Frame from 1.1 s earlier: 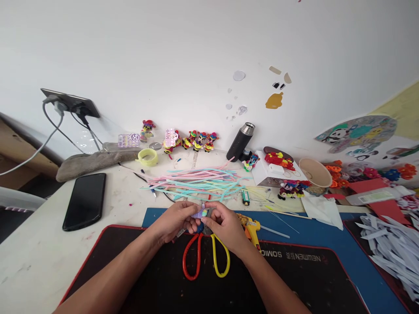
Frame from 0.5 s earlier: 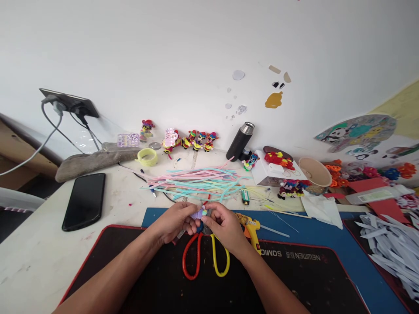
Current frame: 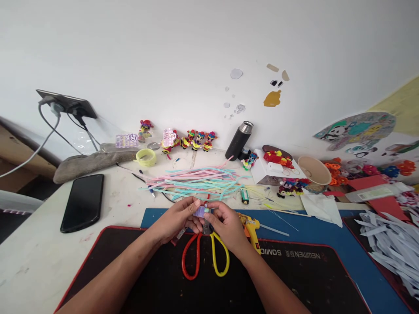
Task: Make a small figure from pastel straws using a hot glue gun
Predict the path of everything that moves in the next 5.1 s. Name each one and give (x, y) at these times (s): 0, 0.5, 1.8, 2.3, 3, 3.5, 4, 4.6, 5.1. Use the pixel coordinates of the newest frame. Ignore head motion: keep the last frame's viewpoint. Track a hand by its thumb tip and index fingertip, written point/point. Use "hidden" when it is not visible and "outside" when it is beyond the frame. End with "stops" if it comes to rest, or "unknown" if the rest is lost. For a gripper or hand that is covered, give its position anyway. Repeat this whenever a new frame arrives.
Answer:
yellow hot glue gun: (250, 227) (250, 227) (250, 227) (250, 227) (250, 227) (249, 228) (247, 226) (257, 223) (258, 221)
left hand: (204, 201)/(205, 206) (208, 218)/(209, 206) (206, 218)/(210, 212) (205, 215)/(210, 209) (204, 208)/(204, 206) stops
right hand: (205, 213)/(205, 210) (206, 214)/(205, 211) (207, 214)/(205, 213) (208, 211)/(203, 210) (208, 208)/(202, 205) (256, 222)/(253, 227) (247, 235)/(251, 232) (257, 228)/(261, 229) (236, 218)/(235, 221)

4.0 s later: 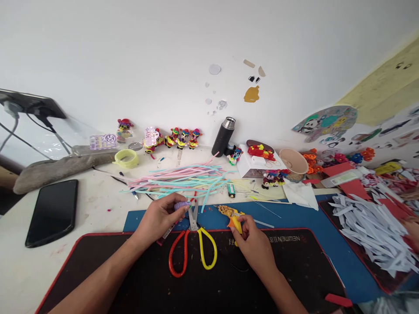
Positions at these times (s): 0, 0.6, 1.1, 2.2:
small purple straw figure: (181, 205) (182, 205) (181, 204) (175, 196)
yellow hot glue gun: (234, 219) (243, 215) stops
left hand: (189, 206)/(187, 204) (188, 205)/(187, 204) (188, 204)/(187, 202) (182, 195)/(178, 194)
right hand: (234, 227)/(238, 224) (244, 220)/(248, 220) (222, 212)/(221, 215) (193, 186)/(191, 190)

